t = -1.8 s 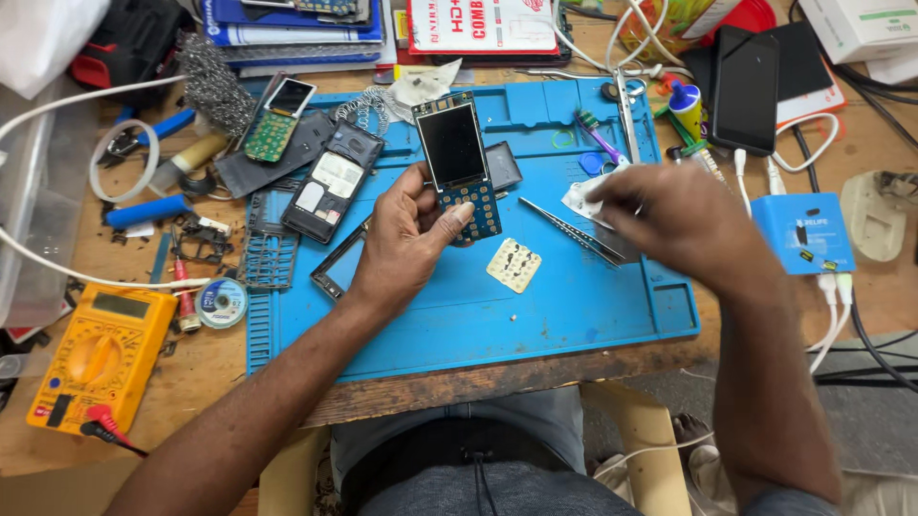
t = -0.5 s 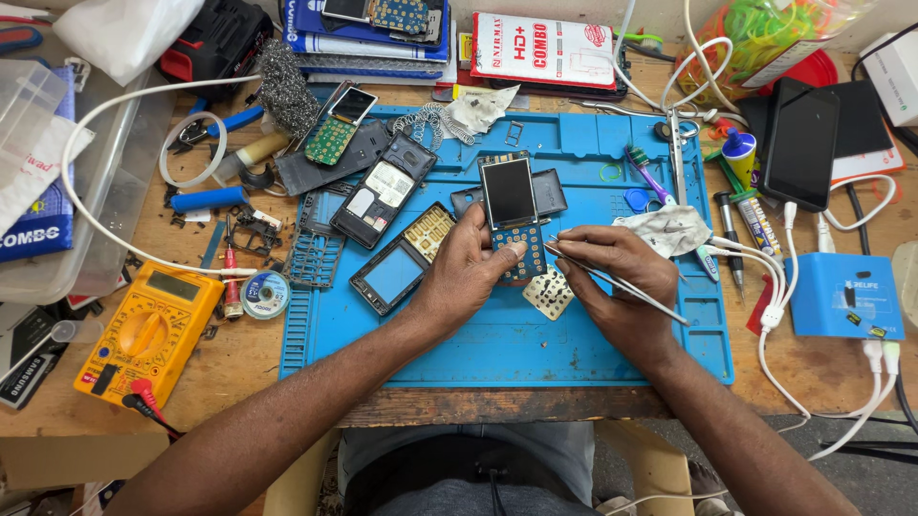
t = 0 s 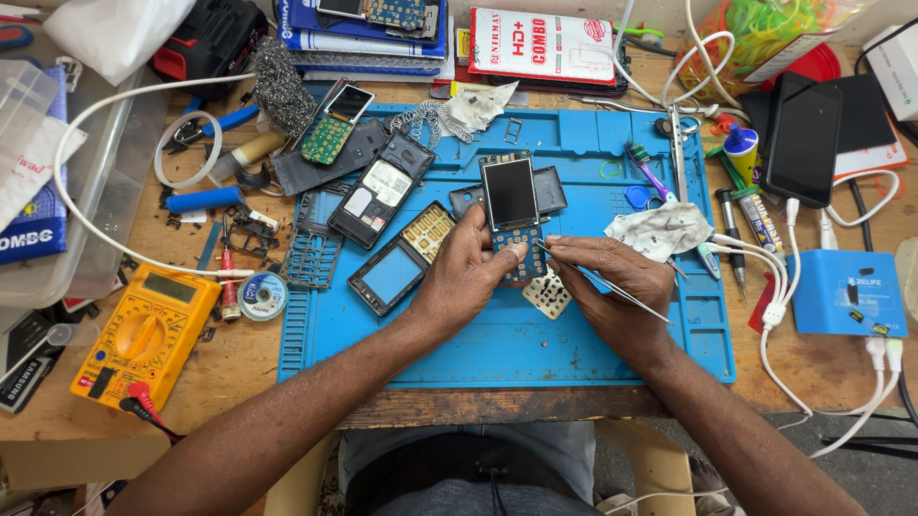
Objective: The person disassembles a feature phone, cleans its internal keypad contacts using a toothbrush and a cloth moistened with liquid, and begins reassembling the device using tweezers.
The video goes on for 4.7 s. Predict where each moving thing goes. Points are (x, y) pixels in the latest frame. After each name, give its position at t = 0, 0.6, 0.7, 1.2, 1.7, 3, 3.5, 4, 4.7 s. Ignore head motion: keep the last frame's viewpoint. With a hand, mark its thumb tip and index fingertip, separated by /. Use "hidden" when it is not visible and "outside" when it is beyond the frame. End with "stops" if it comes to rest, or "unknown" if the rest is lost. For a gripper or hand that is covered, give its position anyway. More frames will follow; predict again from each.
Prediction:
metal tweezers: (605, 284) (601, 287) (601, 287) (600, 290) (597, 292) (596, 295) stops

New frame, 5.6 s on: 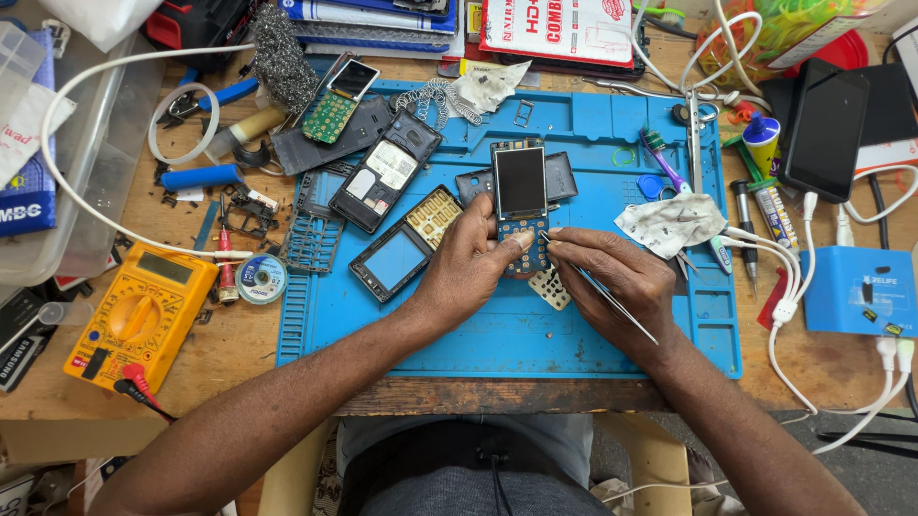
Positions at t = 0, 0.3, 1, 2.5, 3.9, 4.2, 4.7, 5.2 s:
metal tweezers: (601, 290) (604, 290) (608, 285) (608, 286) (665, 257) (642, 232) (636, 232) (633, 231)
right hand: (557, 262)/(553, 244) (557, 261)/(554, 244) (558, 261)/(554, 244) (558, 261)/(553, 245) (598, 232)/(604, 214) (583, 239)/(584, 215) (573, 236)/(569, 223) (569, 237)/(565, 223)

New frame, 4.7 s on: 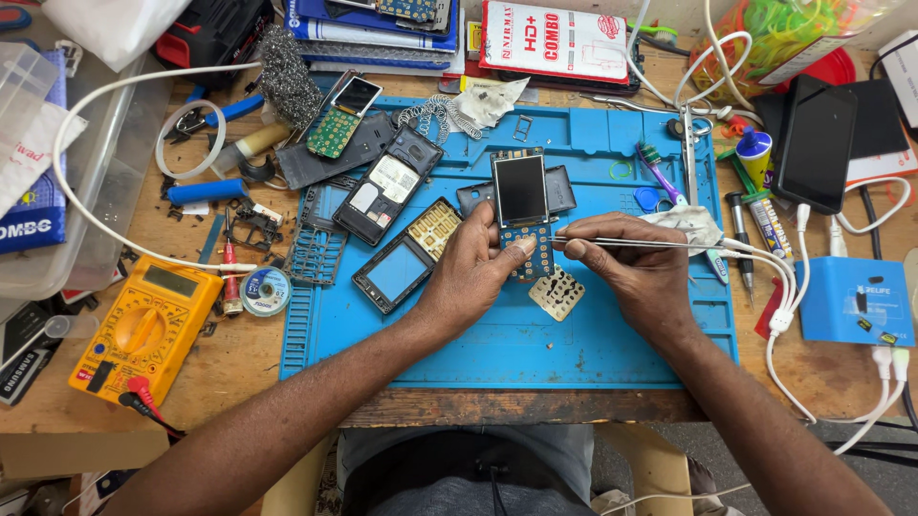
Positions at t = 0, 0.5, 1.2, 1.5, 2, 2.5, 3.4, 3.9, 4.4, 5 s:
left hand: (529, 242)/(524, 216) (530, 242)/(523, 215) (531, 245)/(523, 215) (531, 247)/(522, 215) (529, 247)/(521, 217) (529, 247)/(519, 231) (530, 250)/(517, 235) stops

